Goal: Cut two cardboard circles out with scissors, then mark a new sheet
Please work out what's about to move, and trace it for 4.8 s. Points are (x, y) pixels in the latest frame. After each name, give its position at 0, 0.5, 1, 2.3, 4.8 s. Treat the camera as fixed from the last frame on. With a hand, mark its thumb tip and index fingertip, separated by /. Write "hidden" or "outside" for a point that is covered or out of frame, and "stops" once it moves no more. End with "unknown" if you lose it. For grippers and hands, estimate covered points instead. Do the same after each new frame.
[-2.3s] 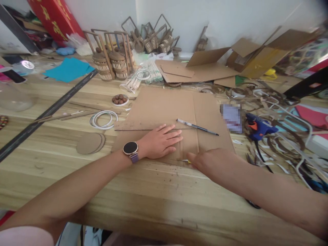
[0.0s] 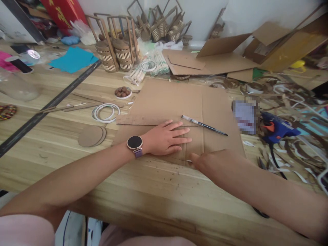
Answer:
yellow and black utility knife: (193, 162) (197, 163) (201, 165) (198, 164) (221, 176)
left hand: (181, 149)/(189, 141) (180, 149)/(189, 141) (180, 149)/(189, 141) (191, 150)/(197, 139) (190, 156)/(200, 152)

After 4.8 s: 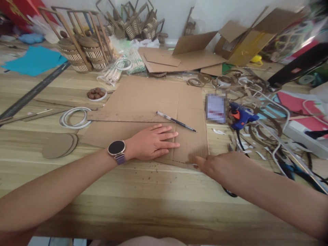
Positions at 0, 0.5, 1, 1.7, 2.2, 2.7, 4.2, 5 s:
yellow and black utility knife: (199, 166) (205, 169) (210, 170) (217, 172) (223, 174) (239, 170) (176, 159) (204, 167)
right hand: (222, 166)/(199, 165) (225, 169)/(206, 168) (228, 170)/(208, 166) (238, 173)/(223, 174) (237, 175)/(231, 178) (233, 171)/(238, 176) (194, 160)/(184, 163) (225, 167)/(208, 167)

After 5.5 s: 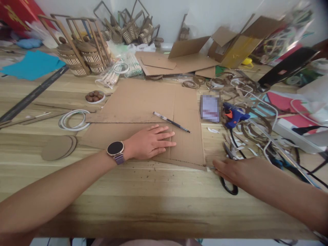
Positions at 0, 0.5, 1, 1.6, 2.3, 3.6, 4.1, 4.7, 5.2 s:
yellow and black utility knife: (215, 167) (231, 168) (210, 149) (172, 158) (157, 159) (170, 161) (193, 153) (159, 160) (156, 160)
left hand: (165, 150)/(174, 145) (166, 150)/(174, 144) (161, 140)/(166, 135) (147, 148)/(152, 138) stops

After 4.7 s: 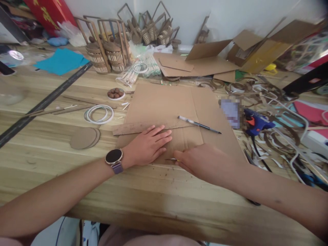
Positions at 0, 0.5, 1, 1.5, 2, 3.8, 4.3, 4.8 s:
yellow and black utility knife: (176, 160) (173, 160) (183, 161) (194, 162) (163, 159) hidden (167, 162) (188, 163)
left hand: (166, 149)/(171, 139) (166, 149)/(170, 139) (167, 149)/(171, 139) (165, 143)/(171, 143) (156, 148)/(163, 143) stops

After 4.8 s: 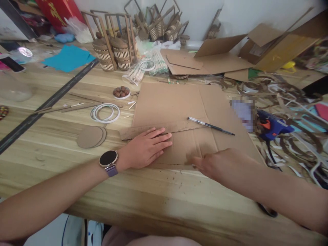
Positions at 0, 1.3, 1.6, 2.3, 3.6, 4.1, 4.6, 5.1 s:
yellow and black utility knife: (196, 167) (196, 166) (217, 164) (169, 165) (168, 167) (201, 164) (167, 165) (167, 165)
right hand: (207, 164)/(198, 166) (213, 168)/(199, 169) (213, 165)/(212, 168) (170, 166)/(172, 163) (183, 164)/(178, 170) (206, 162)/(201, 163) (173, 164)/(174, 165) (178, 165)/(174, 166)

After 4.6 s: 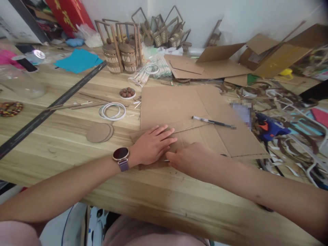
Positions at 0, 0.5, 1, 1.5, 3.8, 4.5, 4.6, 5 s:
yellow and black utility knife: (170, 161) (170, 161) (167, 162) (204, 159) hidden (177, 165) (174, 165) (171, 164)
right hand: (176, 161)/(176, 161) (181, 161)/(177, 162) (183, 161)/(177, 164) (202, 159)/(203, 159) unknown

